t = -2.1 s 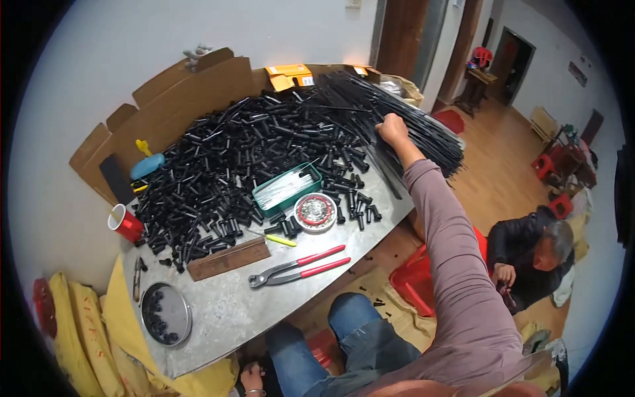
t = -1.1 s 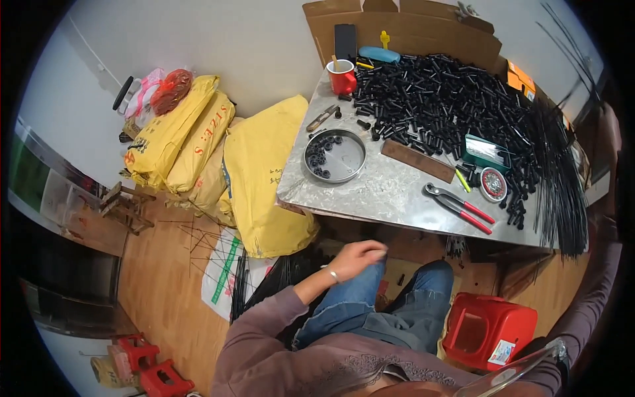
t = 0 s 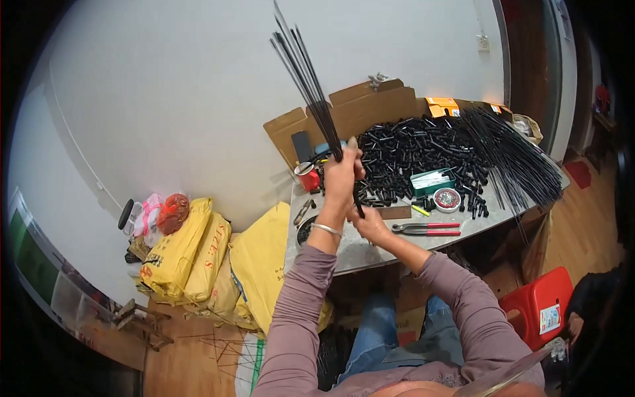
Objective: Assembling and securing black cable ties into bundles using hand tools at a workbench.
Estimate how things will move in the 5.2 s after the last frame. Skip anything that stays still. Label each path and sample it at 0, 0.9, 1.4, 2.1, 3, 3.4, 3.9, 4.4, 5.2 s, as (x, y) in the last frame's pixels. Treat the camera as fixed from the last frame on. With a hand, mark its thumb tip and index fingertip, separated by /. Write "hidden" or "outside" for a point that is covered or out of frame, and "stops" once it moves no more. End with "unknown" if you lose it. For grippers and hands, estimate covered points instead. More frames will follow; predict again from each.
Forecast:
bundle of thin black rods: (325, 124) (382, 147) (409, 160) (370, 171) (359, 180) (366, 182) (349, 209) (384, 232) (385, 221)
red-handled pincers: (425, 229) (425, 229) (425, 229) (425, 229) (419, 231) (432, 218) stops
left hand: (348, 142)/(355, 154) (359, 152)/(365, 165) (272, 136)/(285, 135) (348, 138)/(360, 139) (371, 176)/(376, 167) (381, 189)/(389, 179) (369, 239)/(383, 233) (396, 251)/(403, 250) (385, 208)/(390, 205)
right hand: (349, 216)/(351, 222) (400, 230)/(401, 227) (428, 191)/(429, 200) (398, 239)/(403, 243) (427, 238)/(428, 226) (417, 207)/(414, 187) (378, 229)/(368, 225) (383, 187)/(369, 188) (398, 225)/(387, 216)

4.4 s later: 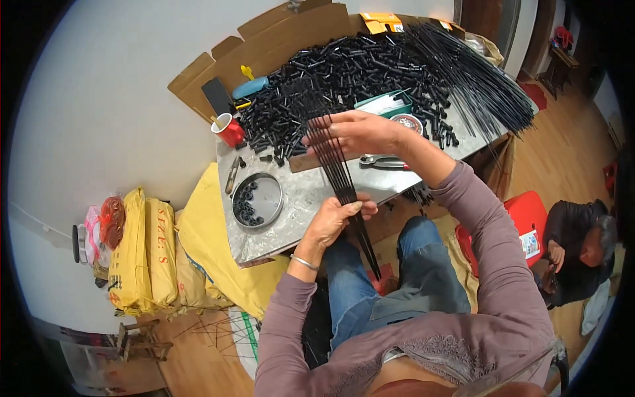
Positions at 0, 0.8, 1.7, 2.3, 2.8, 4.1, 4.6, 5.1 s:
bundle of thin black rods: (340, 184) (343, 178) (340, 181) (343, 184) (346, 183) (352, 187) (357, 187) (359, 190)
thin silver wire: hidden hidden (362, 89) (350, 147) (348, 144) (354, 150) (346, 156) (350, 157)
left hand: (360, 203)/(367, 197) (338, 160)/(345, 153) (335, 157)/(343, 152) (338, 155)/(345, 152) (346, 156)/(353, 153) (357, 169)/(357, 155) (353, 175)/(351, 153) (358, 174)/(358, 161)
right hand: (329, 127)/(310, 131) (357, 170)/(340, 160) (365, 89)/(364, 90) (363, 150)/(355, 143) (360, 145)/(359, 138) (362, 152)/(365, 142) (355, 159)/(359, 148) (357, 162)/(360, 157)

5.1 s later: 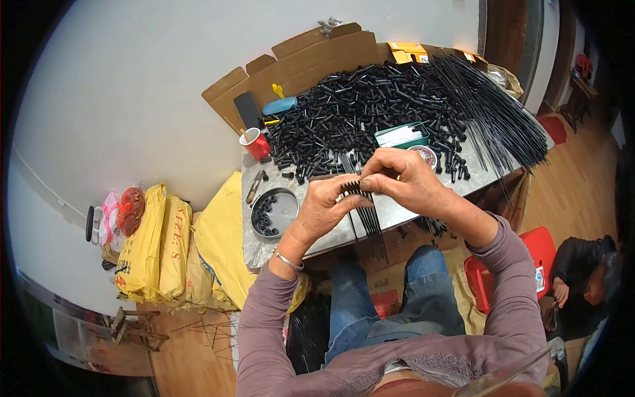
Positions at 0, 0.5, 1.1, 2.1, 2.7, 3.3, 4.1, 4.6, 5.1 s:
bundle of thin black rods: (365, 213) (370, 212) (371, 218) (359, 227) (369, 223) (361, 219) (359, 223) (357, 219) (356, 215)
thin silver wire: (359, 183) (363, 182) (336, 176) (331, 183) (374, 211) (410, 235) (343, 292) (340, 283) (337, 274)
thin silver wire: hidden hidden hidden hidden hidden hidden (391, 130) (355, 170) (358, 171)
left hand: (366, 198)/(367, 187) (372, 202)/(374, 185) (379, 209)/(381, 197) (380, 247)/(365, 203) unknown
right hand: (365, 187)/(368, 183) (371, 185)/(380, 176) (341, 181)/(349, 172) (342, 168)/(343, 163) (348, 176)/(353, 172) (403, 133)/(404, 129) (405, 132)/(404, 129) (369, 168)/(369, 166) (371, 169)/(366, 167)

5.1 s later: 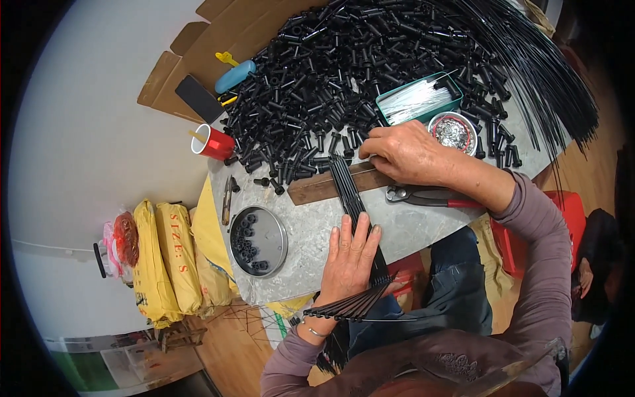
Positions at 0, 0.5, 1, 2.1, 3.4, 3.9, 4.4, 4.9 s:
thin silver wire: (347, 318) (343, 307) (384, 298) (360, 317) (337, 279) (345, 267) (353, 259) (376, 247)
thin silver wire: (359, 164) (334, 149) (345, 143) (347, 178) (365, 153) (363, 151) (362, 151) (356, 146)
right hand: (378, 159)/(371, 156) (342, 147)/(346, 143) (355, 144)/(357, 138) (365, 178)/(366, 173) (389, 154)/(388, 150) (386, 155)/(386, 150) (385, 150)/(381, 146) (374, 140)/(373, 140)

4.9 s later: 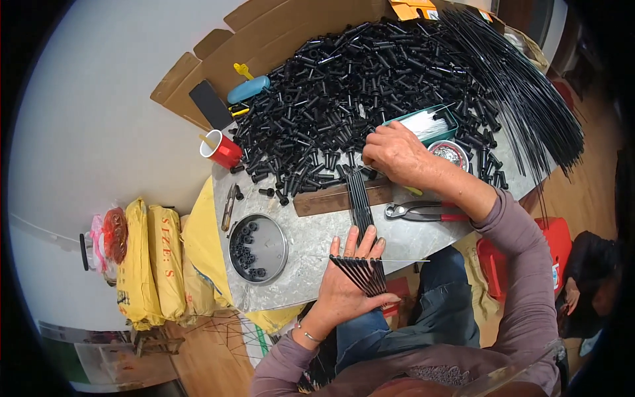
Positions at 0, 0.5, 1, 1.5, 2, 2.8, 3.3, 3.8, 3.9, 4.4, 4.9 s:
bundle of thin black rods: (366, 233) (367, 234) (367, 233) (366, 233) (368, 235) (372, 238) (374, 246) stops
thin silver wire: (372, 260) (395, 274) (401, 286) (403, 270) (411, 266) (417, 268) (416, 277) (414, 290) (414, 291) (407, 296) (400, 296)
thin silver wire: (359, 167) (358, 170) (355, 171) (349, 170) (358, 172) (342, 187) stops
thin silver wire: hidden hidden hidden hidden hidden hidden (411, 131) (365, 187) (366, 186) (365, 188) (361, 188)
left hand: (395, 301)/(381, 243) (397, 301)/(381, 242) (398, 299)/(382, 242) (399, 300)/(383, 242) (400, 298)/(383, 242) (400, 304)/(385, 249) (402, 309)/(389, 256) stops
right hand: (375, 162)/(375, 162) (373, 165)/(372, 165) (373, 167)/(370, 165) (363, 170)/(360, 164) (377, 161)/(374, 159) (386, 134)/(387, 130) (421, 120)/(423, 118) (397, 172)/(394, 169) (402, 174)/(399, 172) stops

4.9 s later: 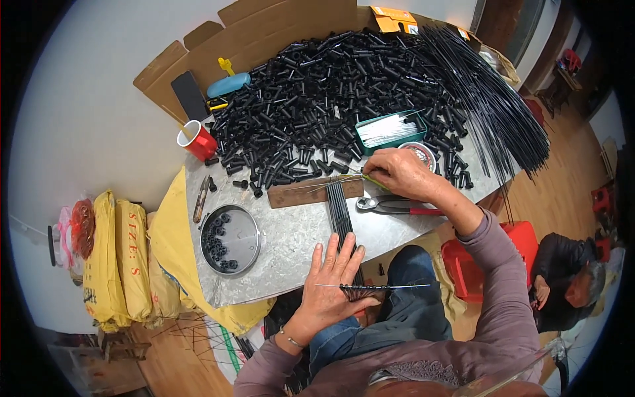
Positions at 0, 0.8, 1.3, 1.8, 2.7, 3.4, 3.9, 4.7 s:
bundle of thin black rods: (345, 238) (346, 239) (346, 240) (348, 252) (333, 316) (370, 293) (351, 265) (335, 277)
thin silver wire: (373, 287) (381, 282) (385, 279) (361, 253) (393, 333) (400, 337) (407, 341) (401, 349)
right hand: (374, 174)/(372, 171) (364, 165)/(362, 164) (349, 168)/(346, 164) (347, 233)/(334, 225) (374, 333)/(369, 332) (392, 331)/(390, 335) (390, 322)/(384, 324) (385, 329)/(377, 333)

